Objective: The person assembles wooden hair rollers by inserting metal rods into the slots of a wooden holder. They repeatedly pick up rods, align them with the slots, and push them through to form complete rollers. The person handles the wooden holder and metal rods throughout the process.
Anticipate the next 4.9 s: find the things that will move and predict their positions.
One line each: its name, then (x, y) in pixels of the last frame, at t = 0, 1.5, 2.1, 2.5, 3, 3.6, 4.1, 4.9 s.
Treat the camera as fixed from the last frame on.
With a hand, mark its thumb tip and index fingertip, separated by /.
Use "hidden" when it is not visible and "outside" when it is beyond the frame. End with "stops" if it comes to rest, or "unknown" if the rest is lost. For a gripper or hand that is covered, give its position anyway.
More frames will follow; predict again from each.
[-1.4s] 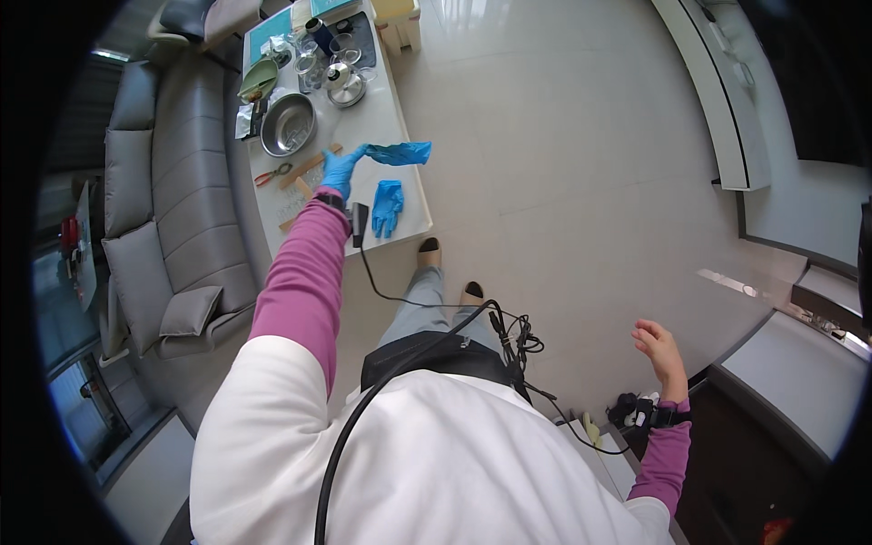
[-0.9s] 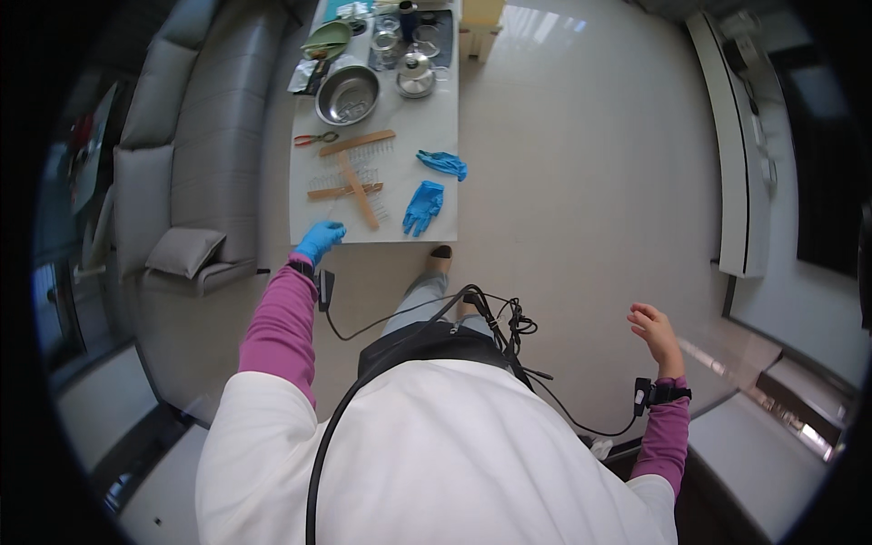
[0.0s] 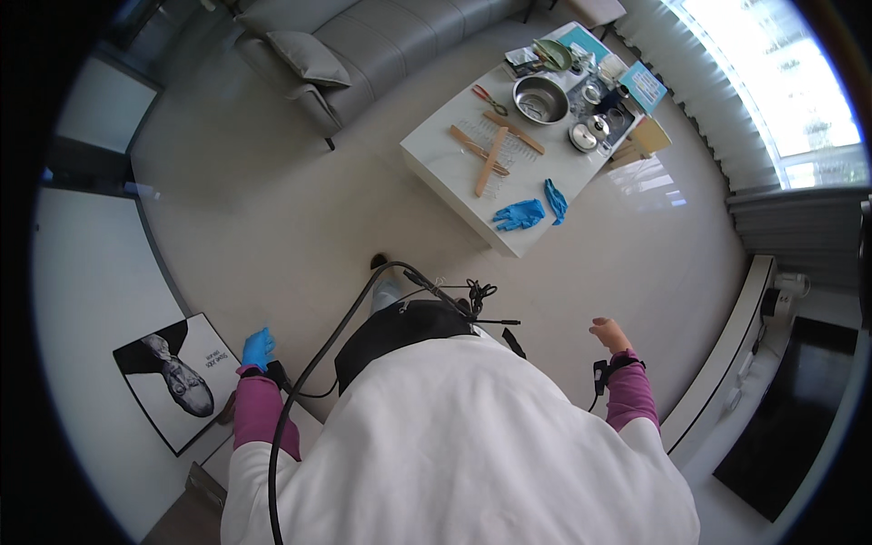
wooden hanger with metal hooks: (489, 161) (489, 161) (487, 178) (495, 147) (433, 29) (447, 25) (472, 17) (497, 7)
left hand: (265, 327)/(268, 332) (257, 125)/(262, 131) (264, 94)/(264, 105) (328, 49)/(332, 58) (417, 7)/(423, 29) (414, 5)/(445, 15) outside outside
right hand: (591, 333)/(594, 323) (465, 159)/(464, 161) (460, 165)/(455, 169) (502, 152)/(496, 164) (431, 28)/(438, 29) (437, 25)/(443, 14) (441, 10)/outside (478, 16)/(504, 2)

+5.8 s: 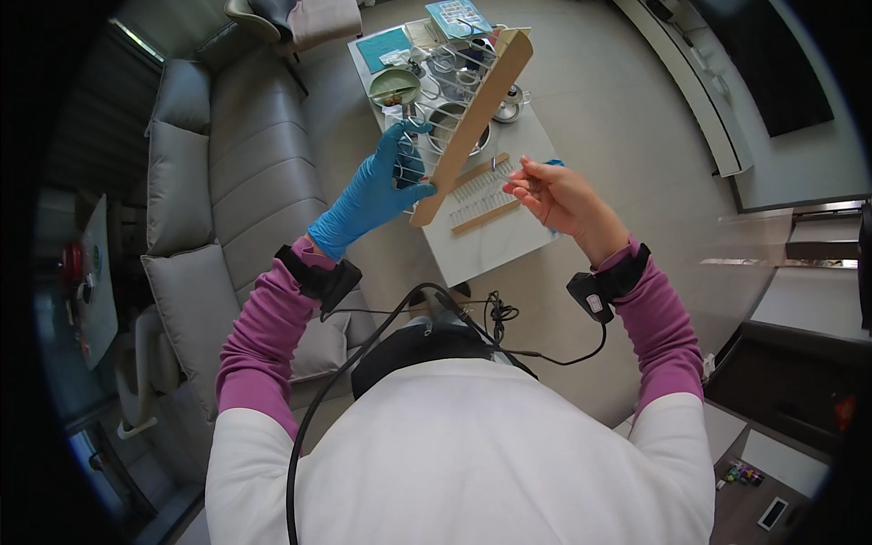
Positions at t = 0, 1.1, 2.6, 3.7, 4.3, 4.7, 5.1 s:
wooden hanger with metal hooks: (469, 128) (471, 114) (477, 123) (502, 124) (539, 152) (533, 154) (538, 147)
left hand: (432, 187)/(423, 127) (444, 174)/(425, 108) (448, 179)/(436, 113) (458, 188)/(452, 113) (459, 196)/(476, 123) (470, 189)/(495, 111) (460, 196)/(466, 113)
right hand: (531, 152)/(514, 172) (548, 144)/(532, 172) (546, 160)/(533, 166) (537, 160)/(525, 157) (553, 176)/(531, 185) (545, 176)/(525, 184) (560, 166)/(543, 172)

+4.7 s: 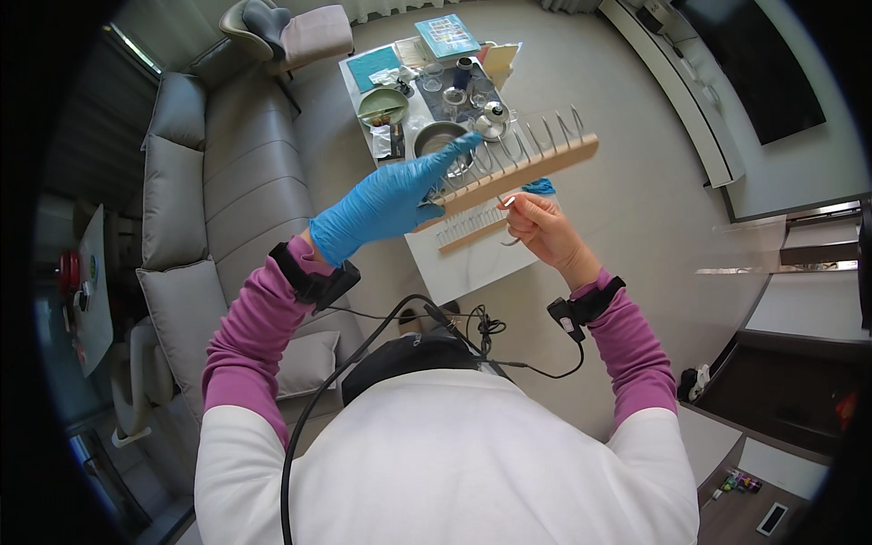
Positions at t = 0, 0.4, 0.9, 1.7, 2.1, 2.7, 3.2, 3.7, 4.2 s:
wooden hanger with metal hooks: (507, 177) (511, 170) (464, 146) (451, 136) (447, 136) (446, 154) (449, 145) (466, 125) (393, 90)
left hand: (444, 213)/(466, 136) (432, 222)/(439, 138) (416, 184)/(430, 160) (402, 190)/(416, 153) (394, 194)/(410, 162) (406, 193)/(423, 169) (415, 198)/(424, 165) (417, 190)/(427, 151) (351, 130)/(369, 107)
right hand: (520, 198)/(501, 206) (535, 188)/(518, 194) (528, 174)/(511, 160) (489, 202)/(509, 153) (481, 204)/(505, 154) (494, 197)/(502, 173) (514, 167)/(493, 167) (523, 148)/(495, 164) (500, 124)/(477, 130)

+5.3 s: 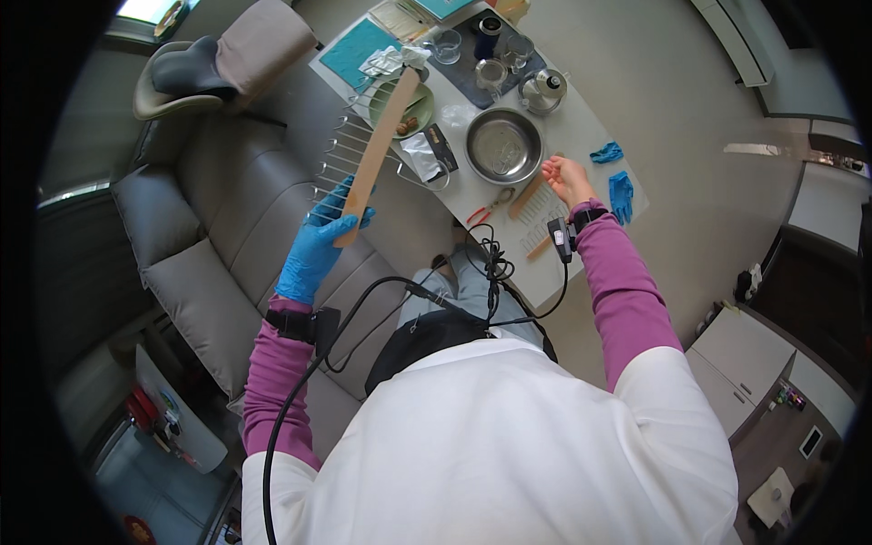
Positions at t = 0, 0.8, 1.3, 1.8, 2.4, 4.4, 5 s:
wooden hanger with metal hooks: (373, 154) (366, 154) (361, 155) (387, 133) (427, 118) (533, 137) (526, 158)
small clear plastic piece: hidden (508, 172) (511, 166) (507, 152) (543, 184) (624, 264) (614, 276)
left hand: (354, 220)/(354, 183) (344, 201)/(344, 180) (343, 202)/(341, 182) (360, 182)/(364, 156) (387, 171)/(400, 136) (407, 176)/(452, 132) (410, 190)/(455, 150)
right hand: (552, 161)/(548, 157) (506, 174)/(515, 166) (508, 168)/(508, 166) (513, 153)/(520, 144) (555, 189)/(556, 183) (646, 270)/(644, 258) (635, 284)/(633, 276)

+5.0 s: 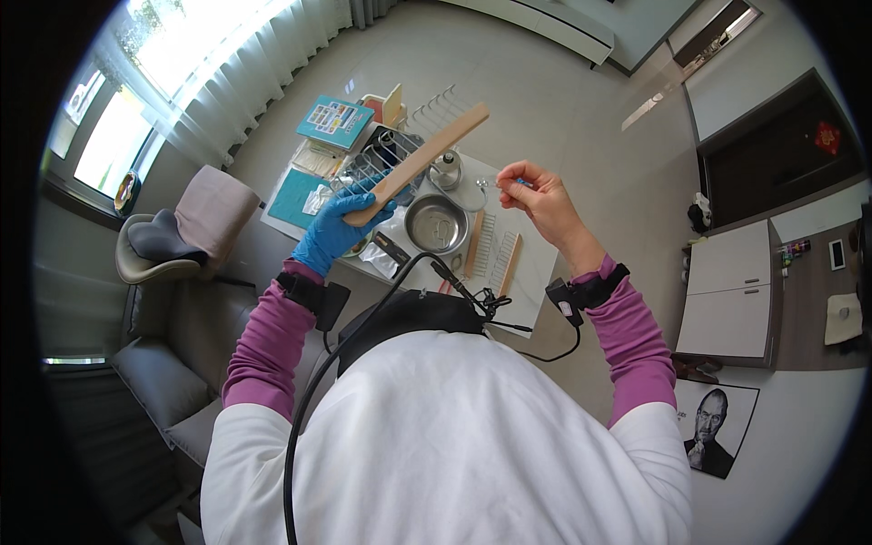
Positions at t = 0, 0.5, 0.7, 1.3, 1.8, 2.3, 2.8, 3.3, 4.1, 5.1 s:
left hand: (366, 196)/(383, 178) (375, 200)/(390, 179) (373, 201)/(388, 179) (380, 208)/(396, 179) (383, 208)/(398, 177) (379, 210)/(396, 177) (376, 211)/(392, 182) (373, 211)/(387, 183) (365, 216)/(379, 187) (365, 215)/(380, 187)
right hand: (505, 182)/(500, 179) (511, 187)/(505, 185) (514, 190)/(510, 188) (517, 187)/(514, 186) (515, 189)/(510, 188) (516, 192)/(516, 187) (513, 194)/(512, 192) (516, 191)/(516, 191) (570, 536)/(611, 541) outside/(579, 544)

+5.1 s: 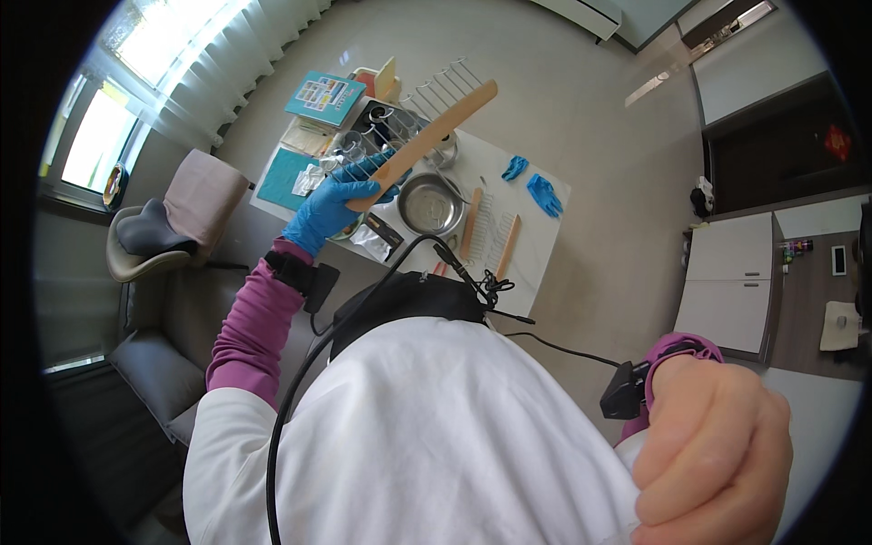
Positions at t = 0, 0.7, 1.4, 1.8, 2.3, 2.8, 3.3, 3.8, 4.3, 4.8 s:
wooden hanger with metal hooks: (421, 143) (420, 144) (410, 141) (401, 139) (389, 138) (383, 140) (385, 133) (387, 140) stops
small clear plastic piece: hidden (645, 297) (533, 194) (511, 208) (491, 204) (482, 206) (471, 247) hidden hidden hidden
left hand: (372, 185)/(388, 155) (372, 184)/(387, 156) (367, 178)/(381, 159) (357, 180)/(370, 159) (347, 180)/(359, 156) stops
right hand: outside (676, 234)/(634, 257) (546, 194)/(535, 182) (524, 204)/(517, 195) (500, 198)/(494, 194) (485, 198)/(483, 194) (485, 236)/(478, 237) (417, 301)/(412, 301) (410, 305)/(409, 301) (595, 392)/(582, 388)

